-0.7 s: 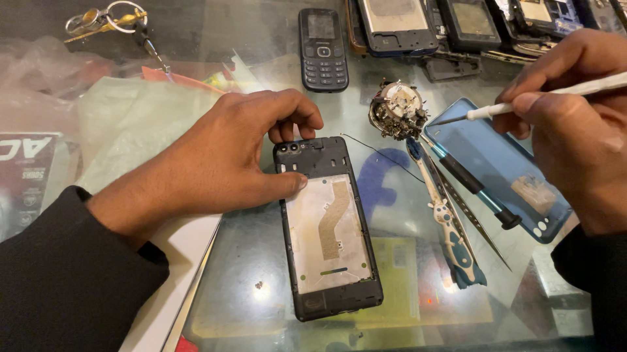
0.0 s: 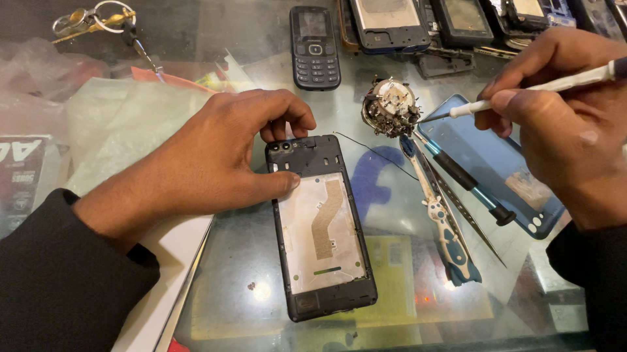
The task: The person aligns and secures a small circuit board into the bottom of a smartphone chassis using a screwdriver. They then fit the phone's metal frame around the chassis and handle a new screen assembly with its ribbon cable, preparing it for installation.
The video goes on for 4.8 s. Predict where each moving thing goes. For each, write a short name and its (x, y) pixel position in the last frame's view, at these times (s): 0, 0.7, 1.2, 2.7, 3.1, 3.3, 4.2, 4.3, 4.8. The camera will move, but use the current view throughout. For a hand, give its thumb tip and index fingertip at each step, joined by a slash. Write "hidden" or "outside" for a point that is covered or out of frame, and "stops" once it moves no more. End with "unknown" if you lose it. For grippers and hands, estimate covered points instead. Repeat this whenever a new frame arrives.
right hand: (508, 92)/(505, 100) (507, 96)/(502, 108) (510, 93)/(502, 105) (509, 91)/(500, 101) (505, 92)/(495, 99) (507, 94)/(497, 100) (508, 95)/(498, 98) (503, 98)/(494, 101) (499, 94)/(490, 104)

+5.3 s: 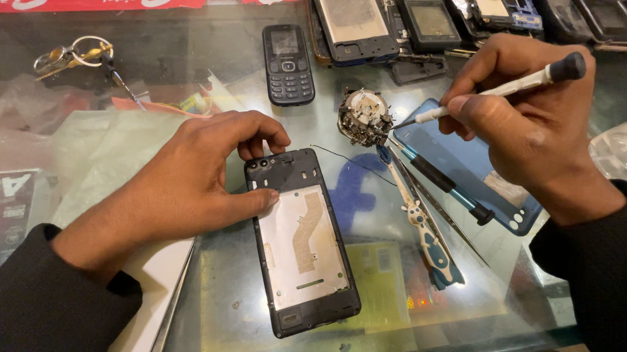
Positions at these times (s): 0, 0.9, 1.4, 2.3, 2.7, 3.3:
white precision screwdriver with black cap: (493, 94) (494, 93) (428, 111) (450, 84) (394, 183) (392, 254)
black smartphone chassis with silver plate: (301, 242) (302, 241) (303, 240) (307, 239) (296, 209) (297, 203)
left hand: (269, 200)/(279, 147) (270, 200)/(278, 146) (272, 200)/(280, 146) (273, 196)/(282, 143) (260, 167)/(258, 123) (261, 162)/(255, 124)
right hand: (464, 93)/(456, 105) (467, 88)/(459, 101) (396, 131)/(397, 123) (415, 108)/(427, 82) (366, 205)/(373, 182) (374, 267)/(378, 258)

